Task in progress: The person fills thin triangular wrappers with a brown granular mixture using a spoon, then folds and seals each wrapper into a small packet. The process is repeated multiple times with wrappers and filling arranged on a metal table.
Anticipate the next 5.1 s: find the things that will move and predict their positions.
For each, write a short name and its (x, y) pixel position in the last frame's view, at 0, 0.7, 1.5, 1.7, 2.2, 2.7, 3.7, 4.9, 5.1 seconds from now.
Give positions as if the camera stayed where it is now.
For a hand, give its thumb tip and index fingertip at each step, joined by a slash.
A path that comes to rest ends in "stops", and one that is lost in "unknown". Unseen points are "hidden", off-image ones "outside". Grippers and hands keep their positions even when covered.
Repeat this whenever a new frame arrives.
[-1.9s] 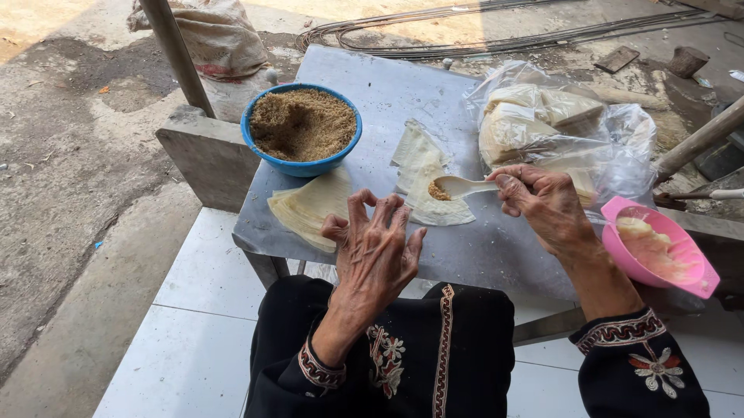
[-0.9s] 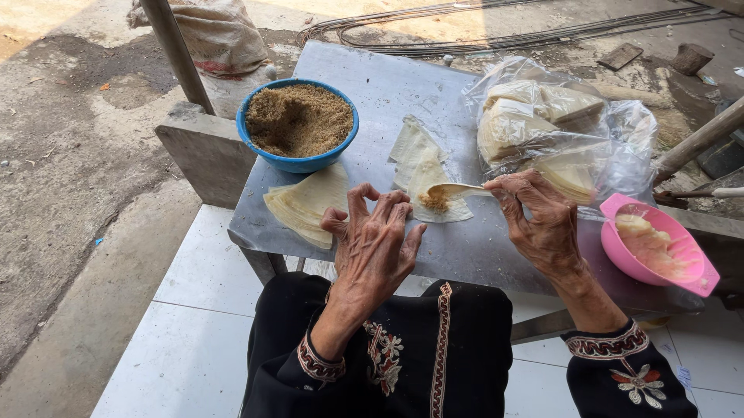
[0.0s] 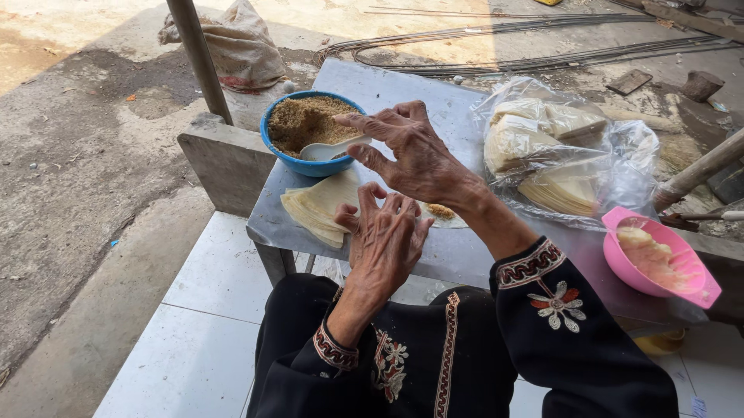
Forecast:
thin triangular wrapper: (443, 217) (445, 205) (443, 197) (441, 196) (442, 193) (444, 196) (442, 192) (441, 187) (442, 186)
left hand: (429, 225)/(411, 214) (426, 232)/(427, 222) (434, 232)/(440, 220) (433, 228)/(438, 222) (430, 217)/(436, 208) (427, 209)/(435, 202) (429, 207)/(433, 201) (424, 197)/(433, 188) (424, 200)/(430, 192)
right hand: (354, 156)/(345, 125) (479, 230)/(483, 222) (461, 227)/(455, 208) (456, 228)/(456, 210) (455, 227)/(451, 212) (455, 212)/(453, 205) (452, 207)/(445, 195) (447, 199)/(443, 190) (450, 204)/(447, 192)

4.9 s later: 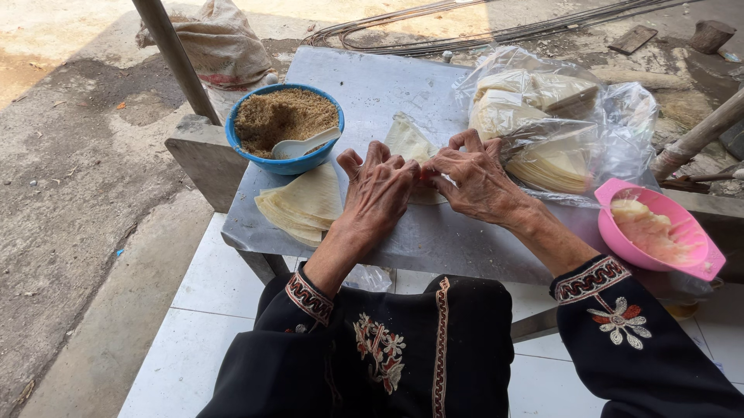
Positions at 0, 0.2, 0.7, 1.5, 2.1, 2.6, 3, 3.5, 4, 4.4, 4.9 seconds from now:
thin triangular wrapper: (422, 172) (422, 171) (419, 172) (419, 169) (419, 168) (419, 169) (421, 162) (420, 160) (420, 159) (417, 157) (417, 151)
left hand: (405, 184)/(414, 174) (405, 187)/(411, 178) (400, 188)/(408, 177) (400, 185)/(409, 172) (396, 193)/(412, 172) (395, 186)/(402, 174) (408, 178)/(408, 174) (408, 174)/(410, 167) (408, 172)/(411, 164) (399, 174)/(408, 167) (398, 174)/(408, 158)
right hand: (429, 184)/(424, 175) (432, 189)/(428, 177) (429, 178)/(426, 171) (428, 181)/(425, 170) (427, 174)/(424, 167) (428, 180)/(425, 167) (429, 177)/(423, 167) (427, 172)/(425, 166) (428, 173)/(424, 165) (427, 170)/(423, 163) (424, 166)/(421, 159)

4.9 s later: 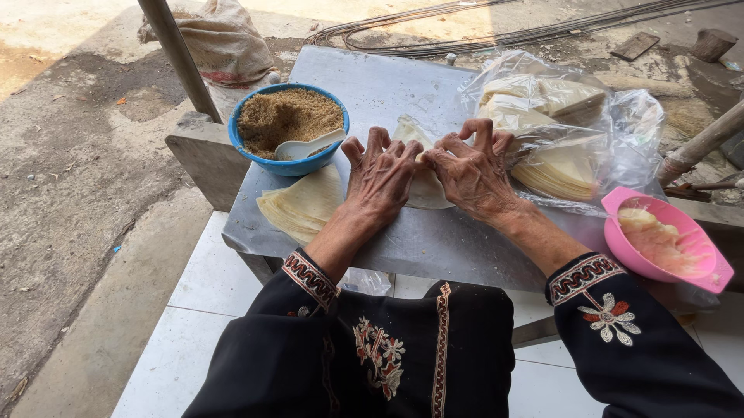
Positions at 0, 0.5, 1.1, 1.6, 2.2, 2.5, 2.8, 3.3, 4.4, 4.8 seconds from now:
white plastic spoon: (306, 147) (306, 147) (306, 147) (306, 147) (306, 147) (306, 147) (306, 147) (306, 147) (334, 122) (451, 146)
thin triangular wrapper: (423, 152) (423, 148) (425, 148) (459, 149) hidden hidden hidden hidden hidden hidden
left hand: (403, 175)/(413, 159) (402, 177)/(419, 133) (407, 178)/(418, 128) (419, 179)/(425, 122) (307, 288)/(271, 287) (305, 284)/(279, 274) (328, 297)/(303, 287) (372, 317)/(354, 287) (397, 318)/(373, 300) (398, 217)/(387, 185)
right hand: (430, 167)/(427, 160) (441, 177)/(424, 155) (431, 161)/(424, 137) (475, 148)/(462, 146) (409, 269)/(413, 266) (414, 272)/(417, 267) (368, 281)/(366, 270) (401, 266)/(409, 253) (374, 103)/(363, 106) (505, 136)/(492, 137)

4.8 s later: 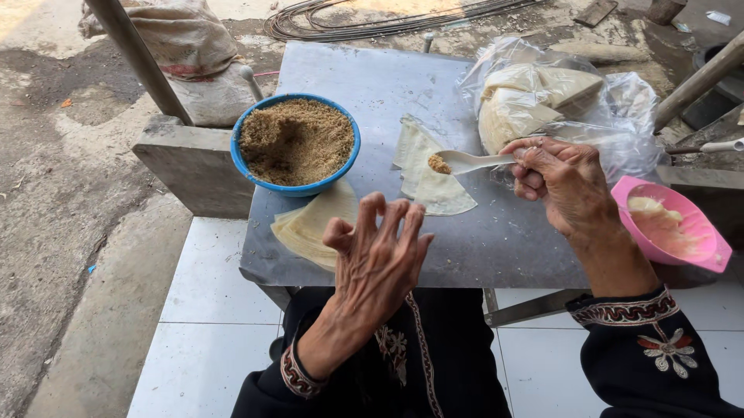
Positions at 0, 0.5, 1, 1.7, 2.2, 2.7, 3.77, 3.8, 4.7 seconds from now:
white plastic spoon: (467, 163) (474, 192) (478, 189) (332, 169) stops
left hand: (427, 239)/(414, 209) (428, 228)/(416, 209) (433, 230)/(429, 204) (431, 218)/(427, 195) (442, 215)/(436, 209) (445, 216)/(446, 209) (442, 223)/(442, 208) (441, 224)/(441, 208) (443, 208)/(440, 198)
right hand: (522, 153)/(508, 154) (518, 189)/(510, 183) (523, 188)/(519, 181) (382, 171)/(361, 138) (484, 219)/(488, 209) (472, 210)/(477, 202) (468, 217)/(461, 207) (467, 218)/(462, 208) (456, 218)/(451, 198)

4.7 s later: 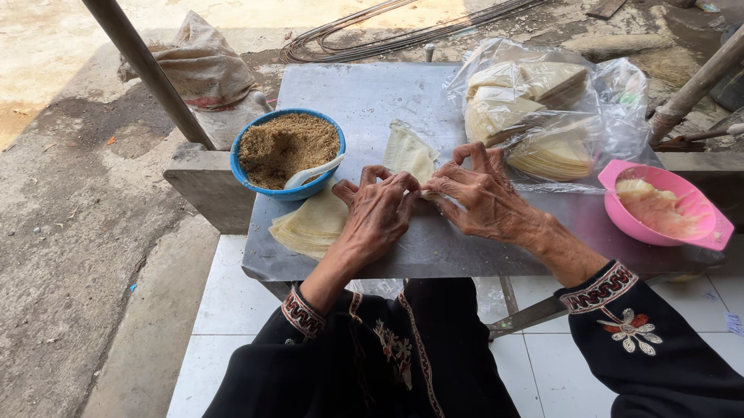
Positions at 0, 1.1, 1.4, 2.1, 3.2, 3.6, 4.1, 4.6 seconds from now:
thin triangular wrapper: (423, 181) (421, 175) (420, 176) (423, 175) (417, 170) (417, 166) (413, 165) (411, 160)
left hand: (419, 198)/(416, 189) (410, 188)/(415, 180) (415, 190)/(417, 185) (413, 182)/(415, 181) (405, 186)/(410, 171) (406, 187)/(412, 178) (399, 185)/(411, 172) (396, 191)/(395, 134)
right hand: (434, 207)/(426, 188) (430, 185)/(425, 179) (434, 197)/(427, 185) (435, 188)/(427, 180) (430, 181)/(425, 174) (426, 185)/(426, 172) (424, 170)/(423, 162) (427, 183)/(419, 162)

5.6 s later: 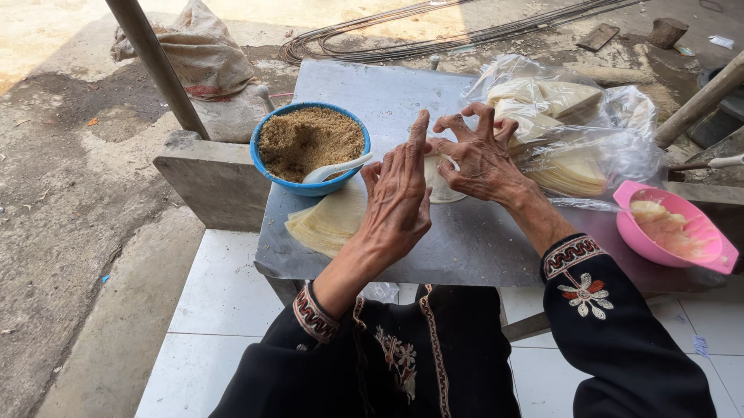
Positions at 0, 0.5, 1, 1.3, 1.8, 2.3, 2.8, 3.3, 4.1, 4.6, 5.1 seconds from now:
white plastic spoon: (334, 170) (334, 170) (334, 170) (334, 170) (334, 170) (311, 175) (331, 142) (455, 169) (468, 162) (310, 168) (319, 168)
thin triangular wrapper: (432, 147) (453, 155) hidden hidden hidden hidden hidden hidden hidden hidden hidden
left hand: (420, 194)/(420, 112) (409, 334)/(387, 320) (333, 314)/(309, 309) (336, 313)/(312, 306) (364, 325)/(339, 320) (432, 275)/(415, 243) (421, 237)/(398, 197) (429, 238)/(404, 201) (430, 236)/(398, 202) (427, 236)/(413, 204) (428, 238)/(397, 203)
right hand: (446, 171)/(430, 149) (464, 169)/(455, 159) (407, 278)/(403, 274) (395, 280)/(395, 281) (393, 286)/(389, 270) (317, 170)/(328, 167) (361, 123)/(364, 146) (492, 159)/(494, 171) (501, 169)/(502, 163) (323, 149)/(323, 145) (331, 151)/(334, 149)

